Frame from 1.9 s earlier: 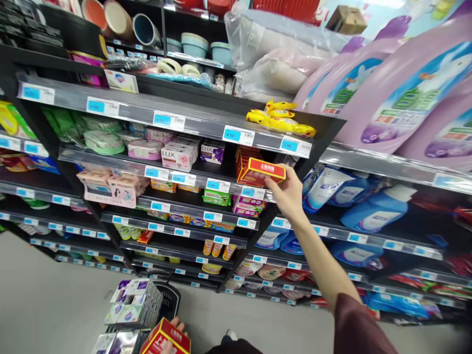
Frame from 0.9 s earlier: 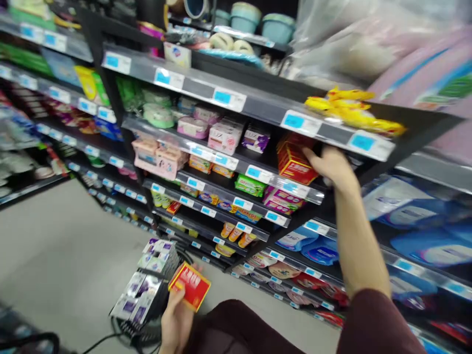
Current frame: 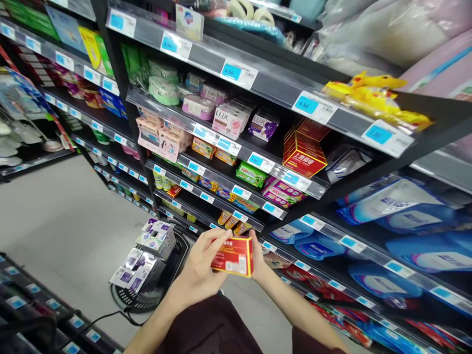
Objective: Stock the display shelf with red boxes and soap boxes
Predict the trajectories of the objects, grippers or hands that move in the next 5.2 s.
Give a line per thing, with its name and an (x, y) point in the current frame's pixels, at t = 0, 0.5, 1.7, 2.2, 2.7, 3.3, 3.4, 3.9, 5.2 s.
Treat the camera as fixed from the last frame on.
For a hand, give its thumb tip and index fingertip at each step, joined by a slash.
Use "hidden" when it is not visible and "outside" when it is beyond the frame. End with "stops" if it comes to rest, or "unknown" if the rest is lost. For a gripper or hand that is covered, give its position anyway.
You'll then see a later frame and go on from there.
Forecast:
purple and white LUX soap box: hidden hidden hidden hidden (123, 286) (125, 281) (125, 282) (168, 273) (209, 281)
left hand: (225, 263)/(230, 233) (237, 269)/(223, 235) (211, 256)/(214, 256) (196, 263)/(199, 261) (147, 283)/(140, 277) (147, 280)/(142, 273) (148, 280)/(142, 273) (175, 282)/(164, 269) (172, 265)/(166, 251)
right hand: (248, 235)/(219, 249) (247, 263)/(238, 238) unknown

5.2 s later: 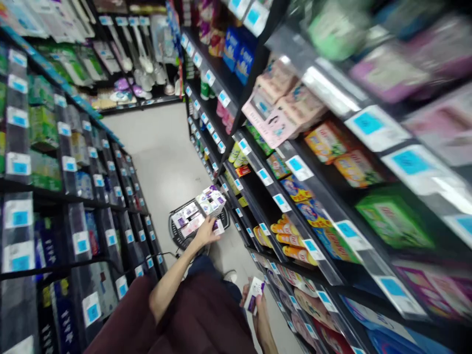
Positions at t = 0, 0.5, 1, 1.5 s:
purple and white LUX soap box: (254, 294) (318, 271) (338, 286) (330, 291)
purple and white LUX soap box: (217, 227) (223, 276) (240, 297) (235, 291)
left hand: (219, 238)/(218, 222) (223, 270)/(232, 253) (238, 288)/(252, 266) (235, 281)/(250, 261)
right hand: (259, 294)/(248, 287) (314, 275)/(304, 253) (328, 286)/(326, 266) (314, 291)/(341, 268)

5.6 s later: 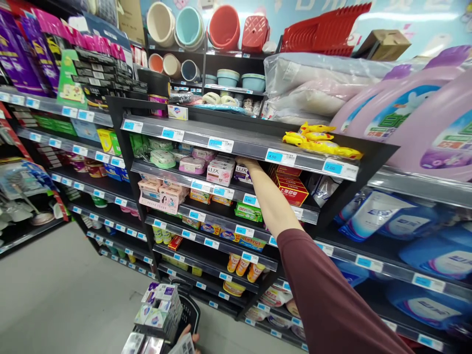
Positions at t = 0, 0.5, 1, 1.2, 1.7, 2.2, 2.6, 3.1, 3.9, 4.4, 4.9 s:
purple and white LUX soap box: hidden hidden outside outside (207, 335) (211, 291) (213, 293) (212, 301) (221, 304) (252, 178) (246, 178)

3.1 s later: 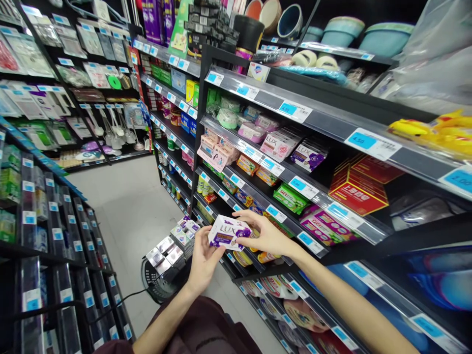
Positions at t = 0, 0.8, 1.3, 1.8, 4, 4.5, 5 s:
purple and white LUX soap box: (229, 232) (236, 234) (313, 157) (305, 156) hidden hidden hidden
purple and white LUX soap box: hidden hidden hidden hidden (182, 258) (202, 272) (225, 287)
left hand: (223, 245)/(211, 228) (223, 253)/(211, 242) (224, 264)/(227, 260) (221, 270)/(225, 270) (188, 265)/(177, 249) (179, 247)/(178, 238) (177, 249)/(168, 243)
right hand: (238, 241)/(233, 217) (256, 231)/(241, 225) (322, 160)/(320, 150) (314, 156)/(310, 151) (208, 260)/(211, 263) unknown

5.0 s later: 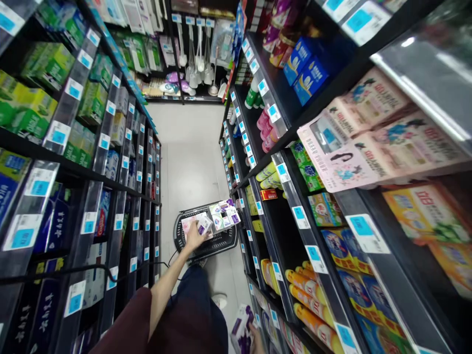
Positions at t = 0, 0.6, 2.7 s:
purple and white LUX soap box: (243, 329) (265, 313) hidden
purple and white LUX soap box: (202, 225) (231, 290) (229, 298)
left hand: (207, 234)/(201, 220) (221, 310)/(246, 283) (228, 288)/(234, 271)
right hand: (252, 319)/(238, 323) (276, 319)/(268, 297) unknown

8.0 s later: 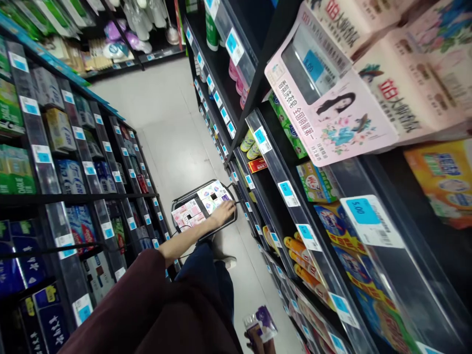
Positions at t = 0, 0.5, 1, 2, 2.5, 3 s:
purple and white LUX soap box: (228, 204) (227, 204) (230, 297) (236, 347) (225, 325) (219, 316)
left hand: (228, 218)/(238, 210) (227, 209)/(233, 200) (229, 306)/(236, 281) outside/(249, 322) (228, 335)/(236, 301) (222, 332)/(232, 285)

